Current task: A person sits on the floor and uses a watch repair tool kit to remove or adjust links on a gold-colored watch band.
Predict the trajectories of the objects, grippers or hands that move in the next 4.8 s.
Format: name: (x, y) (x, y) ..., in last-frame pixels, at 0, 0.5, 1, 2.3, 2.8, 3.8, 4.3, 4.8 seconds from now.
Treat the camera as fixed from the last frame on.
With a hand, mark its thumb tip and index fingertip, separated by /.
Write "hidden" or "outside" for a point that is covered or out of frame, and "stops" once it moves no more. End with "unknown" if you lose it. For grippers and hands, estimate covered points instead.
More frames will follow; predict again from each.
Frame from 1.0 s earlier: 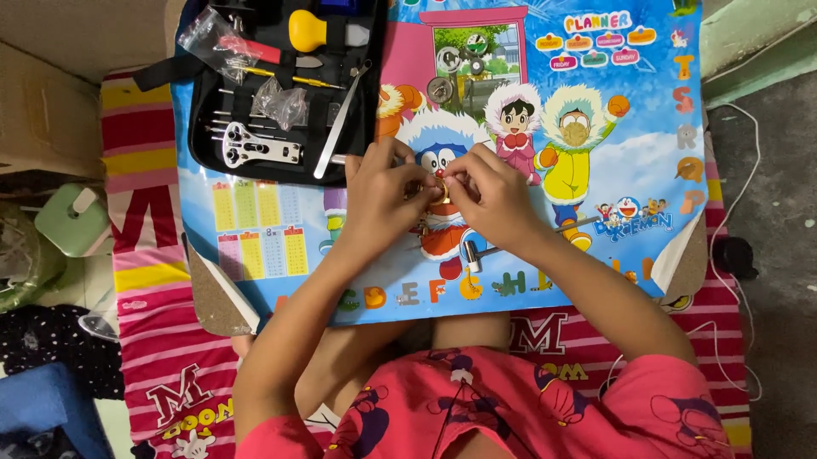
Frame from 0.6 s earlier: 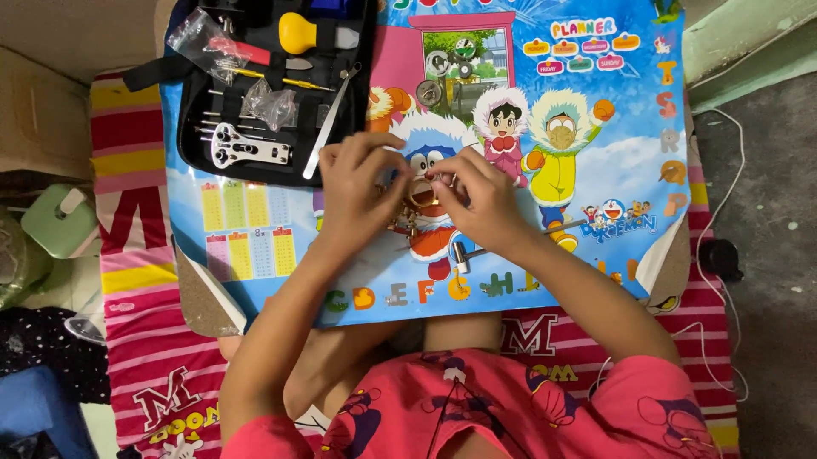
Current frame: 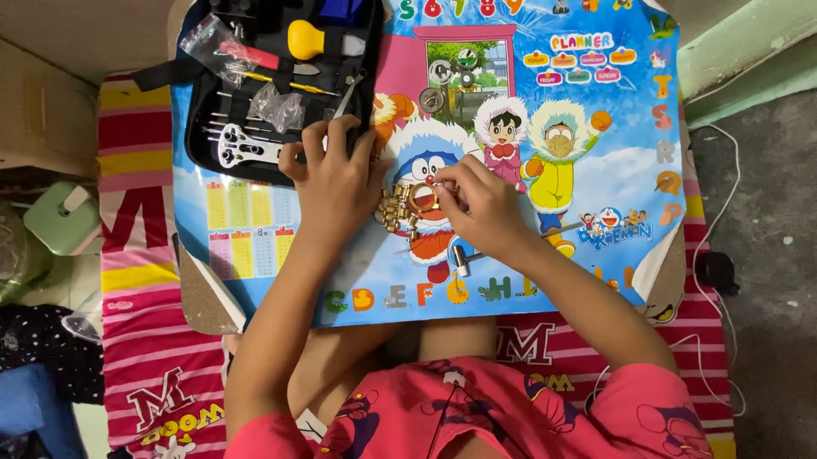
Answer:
thin metal pin tool: (437, 186) (432, 187) (435, 184) hidden (431, 176) (431, 185) (436, 205) (436, 205)
left hand: (380, 157)/(371, 139) (372, 159)/(373, 156) (430, 189)/(433, 181) (429, 188)/(432, 194) (420, 179)/(423, 189) (403, 161)/(404, 160) (392, 160)/(391, 163) (379, 141)/(374, 149)
right hand: (441, 186)/(436, 182) (438, 188)/(434, 183) (436, 188)/(437, 187) (438, 196)/(437, 199) (441, 188)/(439, 187) (450, 181)/(439, 177) (471, 181)/(466, 209) (651, 155)/(670, 150)

